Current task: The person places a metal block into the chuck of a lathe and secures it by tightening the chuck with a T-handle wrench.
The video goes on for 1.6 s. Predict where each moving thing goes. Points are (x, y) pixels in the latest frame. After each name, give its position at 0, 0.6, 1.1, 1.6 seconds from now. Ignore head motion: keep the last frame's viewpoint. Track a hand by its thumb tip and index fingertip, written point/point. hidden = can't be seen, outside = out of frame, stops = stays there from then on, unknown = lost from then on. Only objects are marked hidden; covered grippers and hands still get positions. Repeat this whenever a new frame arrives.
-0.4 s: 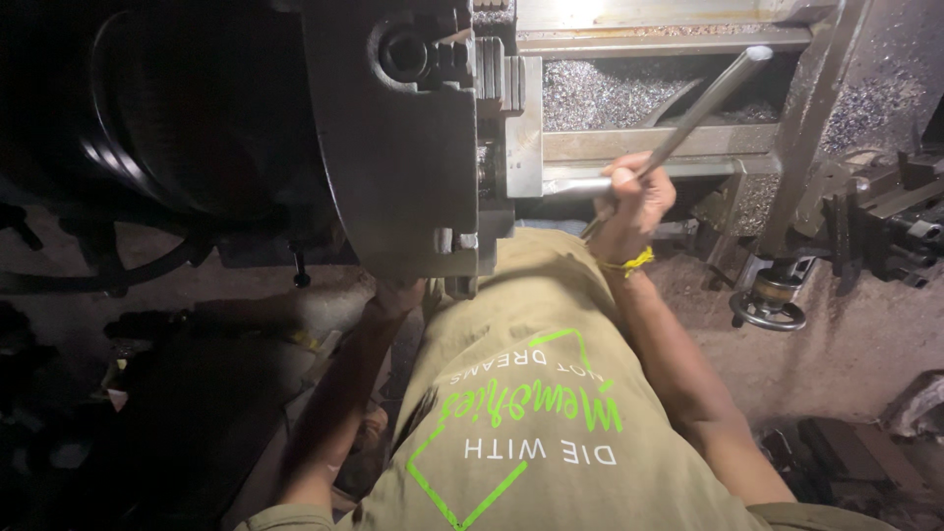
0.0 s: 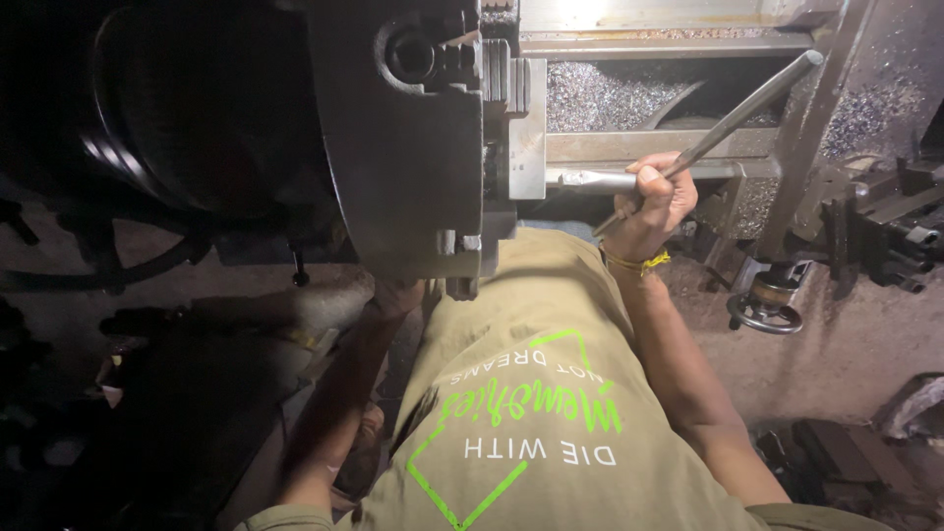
steel T-handle chuck wrench: (656, 177) (650, 177) (667, 178) (749, 162)
left hand: (423, 244)/(412, 217) (422, 247)/(409, 219) (402, 245)/(382, 218) (344, 149)/(356, 130)
right hand: (650, 171)/(636, 175) (640, 176)/(627, 177) (660, 172)/(649, 177) (729, 159)/(725, 152)

